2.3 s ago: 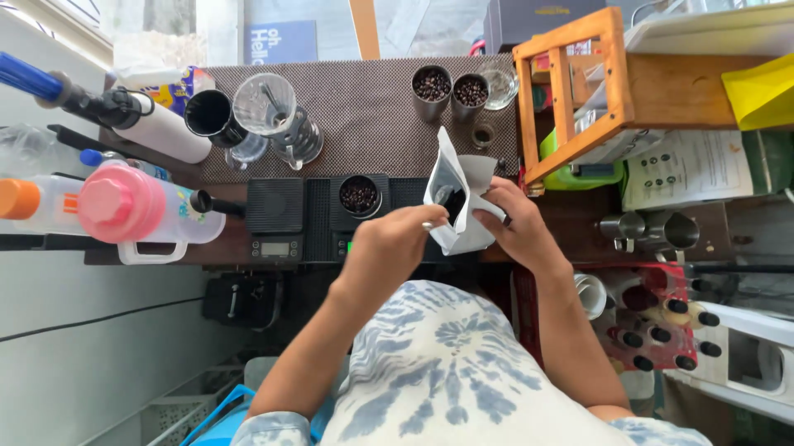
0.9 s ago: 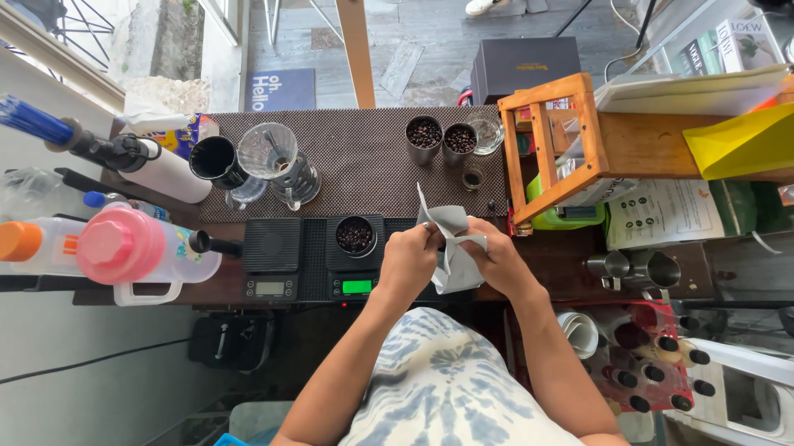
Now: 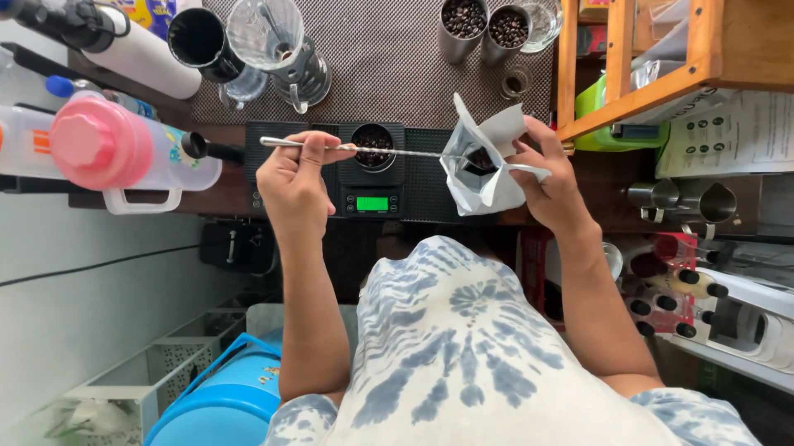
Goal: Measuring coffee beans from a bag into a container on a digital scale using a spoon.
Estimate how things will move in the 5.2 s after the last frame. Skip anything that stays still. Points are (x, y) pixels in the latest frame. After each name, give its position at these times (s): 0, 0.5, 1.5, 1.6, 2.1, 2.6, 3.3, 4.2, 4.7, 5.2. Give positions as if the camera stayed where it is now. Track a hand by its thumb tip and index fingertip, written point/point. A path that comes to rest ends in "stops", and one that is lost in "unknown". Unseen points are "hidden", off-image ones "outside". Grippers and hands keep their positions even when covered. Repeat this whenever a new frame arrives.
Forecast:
long twisted metal spoon: (372, 150) (361, 152) (290, 158) (293, 157) (322, 181) (447, 156) hidden (423, 151) (373, 155) (360, 160)
left hand: (316, 131)/(333, 140) (273, 141)/(294, 150) (245, 155)/(258, 161) (255, 152)/(266, 159) (218, 188)/(243, 192) (464, 152)/(461, 150) (466, 162)/(463, 161) (415, 142)/(426, 144) (319, 142)/(334, 147) (270, 161)/(289, 166)
right hand: (509, 167)/(503, 159) (512, 166)/(500, 145) (511, 164)/(501, 143) (511, 164)/(502, 144) (512, 169)/(504, 158) (494, 180)/(485, 166) (497, 180)/(490, 164) (502, 171)/(493, 160) (522, 164)/(506, 161) (521, 162)/(508, 158)

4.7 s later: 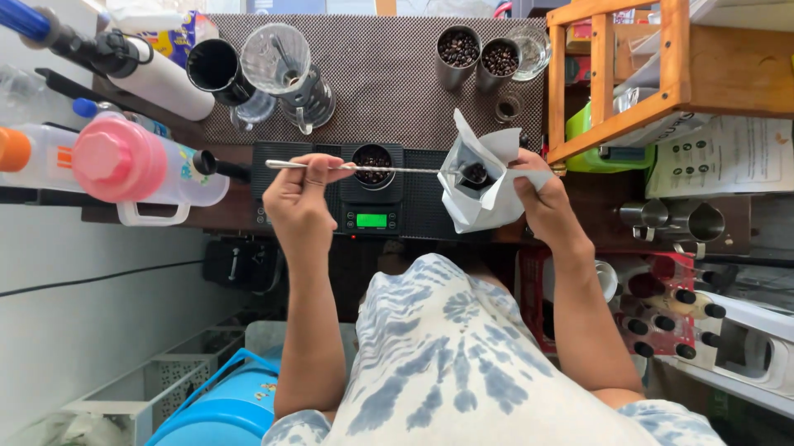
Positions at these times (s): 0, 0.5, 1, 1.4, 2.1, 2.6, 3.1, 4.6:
white coffee bean bag: (480, 177) (479, 177) (475, 175) (475, 174) (464, 179) (461, 162) (474, 174) (478, 171)
long twisted metal spoon: (372, 168) (360, 174) (295, 172) (297, 175) (379, 179) (450, 167) (435, 184) (465, 173)
left hand: (323, 156)/(336, 160) (275, 174)/(293, 179) (245, 175)/(256, 179) (272, 174)/(276, 176) (358, 170)/(361, 171) (461, 174)/(454, 182) (441, 183)/(445, 181) (473, 169)/(463, 174)
right hand: (514, 179)/(500, 176) (513, 176)/(501, 173) (507, 175)/(497, 170) (506, 172)/(496, 161) (489, 186)/(484, 175) (488, 181)/(483, 171) (504, 197)/(496, 182) (507, 200)/(494, 178)

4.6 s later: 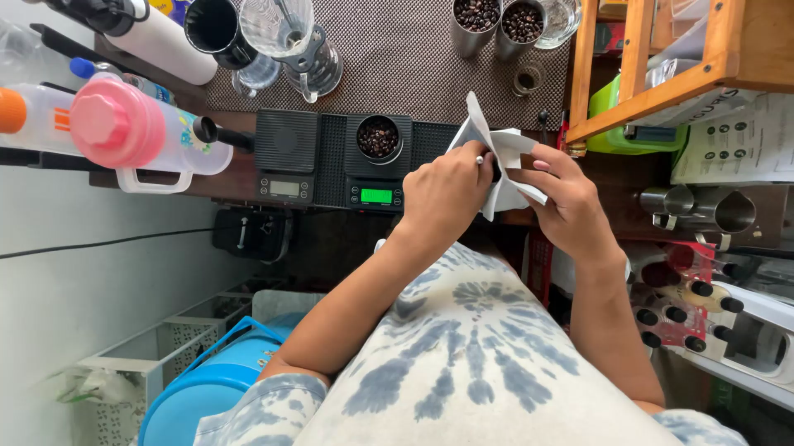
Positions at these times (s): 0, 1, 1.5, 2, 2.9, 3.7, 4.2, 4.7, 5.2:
white coffee bean bag: (494, 157) (493, 165) (489, 168) (486, 161) (491, 158) (489, 156) (496, 153) (486, 159) (477, 165)
long twisted metal spoon: (480, 160) (469, 154) (447, 160) (404, 172) (339, 172) (319, 162) (303, 166) (407, 180) (459, 161)
left hand: (489, 156)/(477, 160) (475, 155)/(470, 161) (470, 162)/(470, 160) (386, 168)/(404, 169) (269, 182)/(287, 187) (305, 164)/(312, 165) (259, 174)/(279, 175) (396, 174)/(404, 170) (457, 179)/(456, 171)
right hand: (524, 190)/(511, 166) (525, 189)/(505, 168) (525, 185)/(504, 169) (516, 169)/(508, 156) (533, 164)/(527, 156) (530, 163)/(525, 153) (538, 164)/(536, 153) (523, 173)/(521, 160) (513, 195)/(489, 172)

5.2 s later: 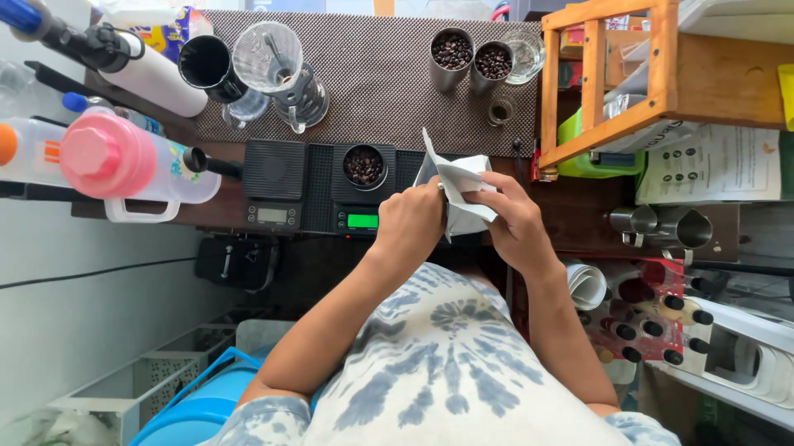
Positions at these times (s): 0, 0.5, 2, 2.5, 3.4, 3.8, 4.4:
long twisted metal spoon: (440, 186) (422, 180) (345, 192) (281, 190) (305, 187) (354, 208) (418, 190)
left hand: (439, 202)/(438, 194) (436, 190)/(431, 192) (282, 191)/(298, 200) (239, 194)/(255, 197) (285, 191)/(291, 191) (309, 212)/(322, 212) (418, 187)/(419, 188)
right hand: (490, 216)/(467, 195) (480, 213)/(459, 191) (498, 186)/(491, 177) (497, 187)/(495, 179) (504, 193)/(495, 182) (490, 204)/(480, 185) (485, 206)/(476, 185)

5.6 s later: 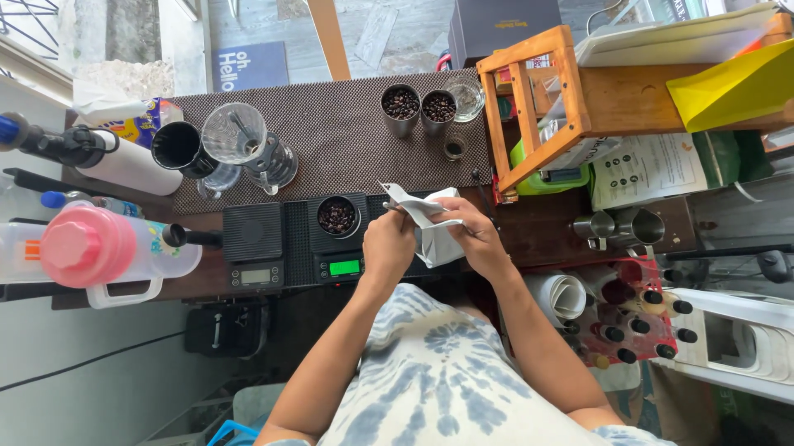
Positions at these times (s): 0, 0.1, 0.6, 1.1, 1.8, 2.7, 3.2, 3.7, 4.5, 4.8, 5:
white coffee bean bag: (428, 223) (428, 223) (419, 225) (415, 228) (418, 219) (427, 213) (426, 212) (426, 209) (429, 209) (430, 207) (434, 205)
long twisted metal spoon: (395, 207) (389, 206) (357, 233) (329, 245) (315, 248) (285, 243) (263, 251) (276, 237) (310, 265) (364, 241) (396, 222)
left hand: (411, 214)/(410, 219) (410, 213)/(411, 213) (355, 226)/(367, 229) (311, 241)/(325, 243) (271, 251)/(287, 256) (219, 267)/(237, 270) (241, 254)/(251, 257) (269, 231)/(274, 232) (333, 256)/(333, 255) (405, 228)/(398, 229) (420, 218)/(412, 212)
right hand: (447, 226)/(433, 219) (448, 224)/(433, 218) (444, 227)/(429, 220) (442, 227)/(430, 220) (455, 224)/(439, 213) (465, 219)/(453, 211) (466, 217)/(454, 211) (467, 217)/(454, 209) (470, 223)/(458, 208) (465, 222)/(458, 208) (461, 218)/(458, 204)

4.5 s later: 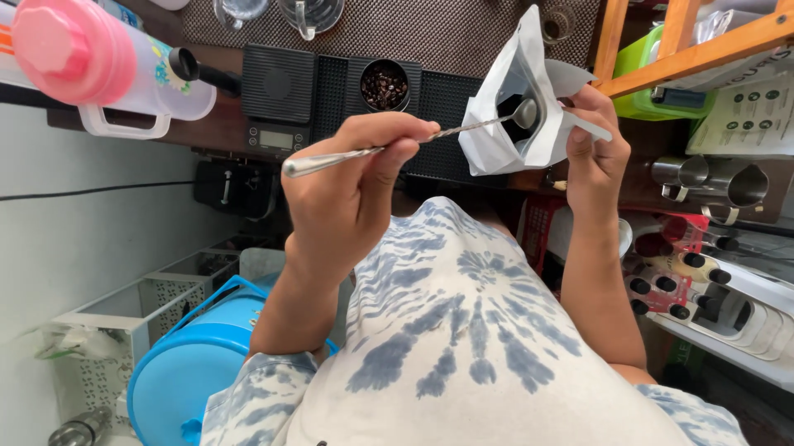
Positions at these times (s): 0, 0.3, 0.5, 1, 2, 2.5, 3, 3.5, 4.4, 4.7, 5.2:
long twisted metal spoon: (422, 138) (493, 120) (520, 105) (498, 128) stops
dark metal cup of coffee beans: (385, 85) (385, 85) (385, 85) (385, 85) (369, 107) (384, 108) (381, 109) (397, 104) (403, 111) (405, 112) (410, 105)
left hand: (412, 137)/(410, 135) (510, 120)/(499, 119) (519, 111)/(511, 100) (416, 110)/(392, 61) (397, 140)/(337, 85) (379, 153)/(347, 89) (352, 139)/(342, 73) (358, 125)/(361, 63) (356, 131)/(333, 62) (361, 132)/(367, 68) (364, 125)/(359, 86)
right hand: (578, 135)/(558, 111) (568, 132)/(558, 112) (562, 127)/(561, 106) (523, 163)/(606, 97) (376, 159)/(390, 65) (376, 156)/(396, 69) (373, 158)/(396, 69) (383, 156)/(409, 63) (388, 160)/(416, 71) (392, 159)/(430, 71) (389, 154)/(428, 66)

